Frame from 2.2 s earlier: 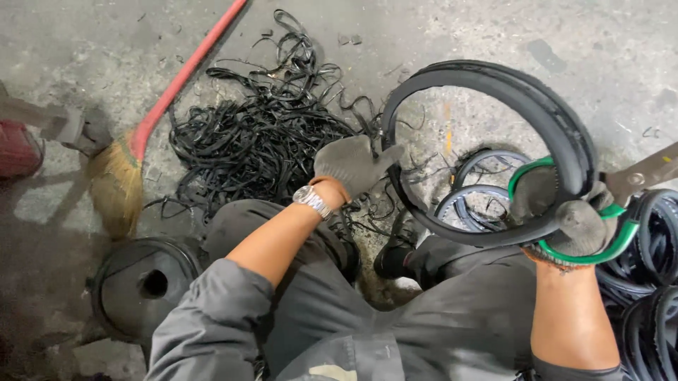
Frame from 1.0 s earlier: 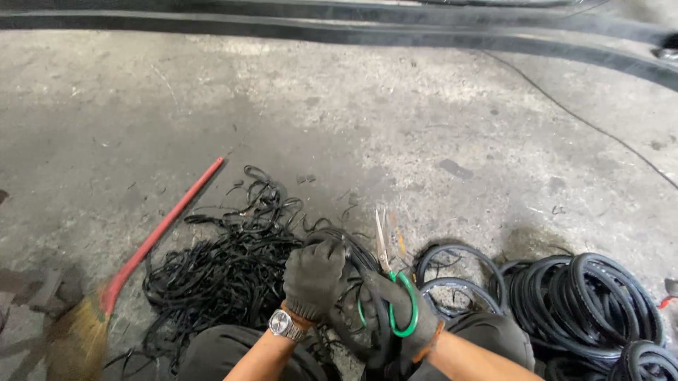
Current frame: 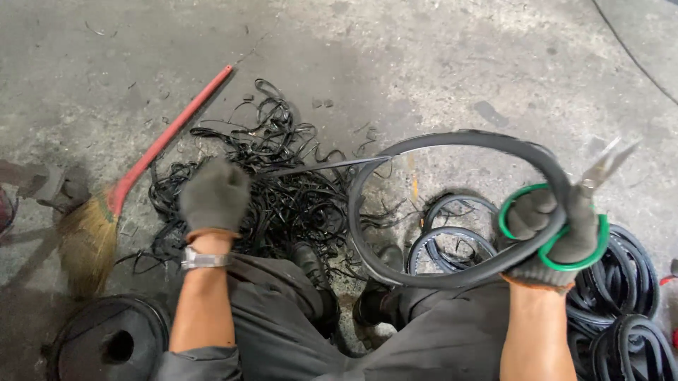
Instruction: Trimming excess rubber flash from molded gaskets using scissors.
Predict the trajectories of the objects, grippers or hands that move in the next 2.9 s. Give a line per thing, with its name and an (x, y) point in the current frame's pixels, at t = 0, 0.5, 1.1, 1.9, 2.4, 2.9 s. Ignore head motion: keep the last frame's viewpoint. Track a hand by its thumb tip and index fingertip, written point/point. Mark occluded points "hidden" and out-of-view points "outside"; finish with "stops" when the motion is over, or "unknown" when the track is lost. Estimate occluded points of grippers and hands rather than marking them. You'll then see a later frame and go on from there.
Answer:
black rubber ring gasket: (461, 208) (501, 208) (435, 266) (417, 232) (433, 217) (412, 245)
green-handled scissors: (581, 196) (570, 216) (492, 246) (476, 209) (491, 201) (450, 222)
left hand: (238, 168)/(232, 181) (266, 183)/(241, 153) (425, 247)/(434, 227) (185, 140)/(212, 148) (302, 176)/(281, 157) (409, 237)/(412, 208)
right hand: (589, 193)/(552, 214) (542, 231)/(523, 233) (466, 250)/(450, 220) (490, 210)/(468, 197) (496, 195)/(458, 220) (454, 216)/(417, 234)

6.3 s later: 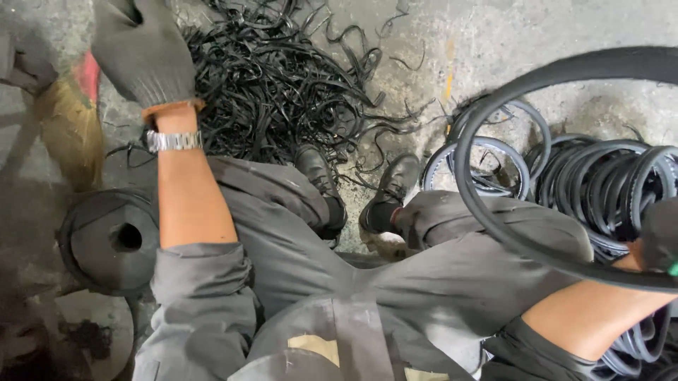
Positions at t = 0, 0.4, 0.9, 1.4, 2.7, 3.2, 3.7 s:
black rubber ring gasket: (604, 169) (554, 138) (427, 165) (350, 140) (340, 130) (337, 130) (332, 129)
green-handled scissors: (674, 269) (667, 189) (504, 182) (506, 119) (439, 179) stops
left hand: outside/(159, 26) (304, 45)/(302, 46) (427, 180)/(441, 151) (376, 166)/(384, 146) (347, 144)/(349, 131) (341, 143)/(345, 129) (346, 146)/(347, 128)
right hand: outside/(671, 162) (582, 162)/(544, 139) (482, 212)/(460, 190) (479, 143)/(511, 143) (439, 211)/(464, 168) (439, 211)/(469, 174) (440, 210)/(483, 193)

